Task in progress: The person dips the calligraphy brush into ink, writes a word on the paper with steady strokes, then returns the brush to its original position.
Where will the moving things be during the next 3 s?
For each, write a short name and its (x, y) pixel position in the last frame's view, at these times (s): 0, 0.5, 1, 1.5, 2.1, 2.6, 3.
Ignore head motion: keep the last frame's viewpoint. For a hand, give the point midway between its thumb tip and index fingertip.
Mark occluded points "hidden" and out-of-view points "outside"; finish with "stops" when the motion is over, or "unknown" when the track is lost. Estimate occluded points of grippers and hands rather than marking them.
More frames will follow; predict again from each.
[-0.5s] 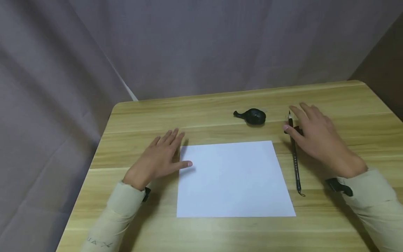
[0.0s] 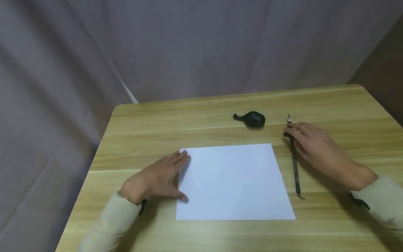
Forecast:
dark calligraphy brush: (294, 157) (294, 157) (294, 157) (292, 157) (292, 156) (296, 144) (302, 115)
right hand: (295, 137) (302, 141) (305, 146) (302, 149) (302, 151) (304, 135) (291, 115)

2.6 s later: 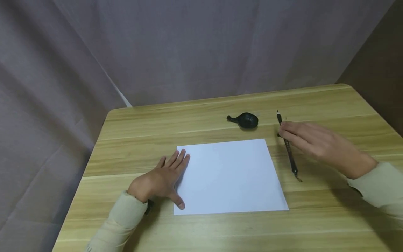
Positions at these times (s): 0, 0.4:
dark calligraphy brush: (287, 143) (293, 116)
right hand: (294, 135) (282, 115)

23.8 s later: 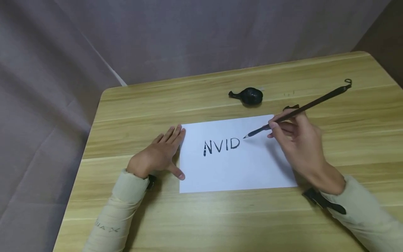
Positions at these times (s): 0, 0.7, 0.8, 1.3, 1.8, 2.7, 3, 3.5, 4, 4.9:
dark calligraphy brush: (296, 113) (293, 108) (293, 108) (292, 108) (289, 116) (306, 109) (305, 111) (304, 111) (302, 115) (304, 111)
right hand: (280, 121) (280, 117) (280, 117) (280, 118) (277, 128) (290, 117) (290, 119) stops

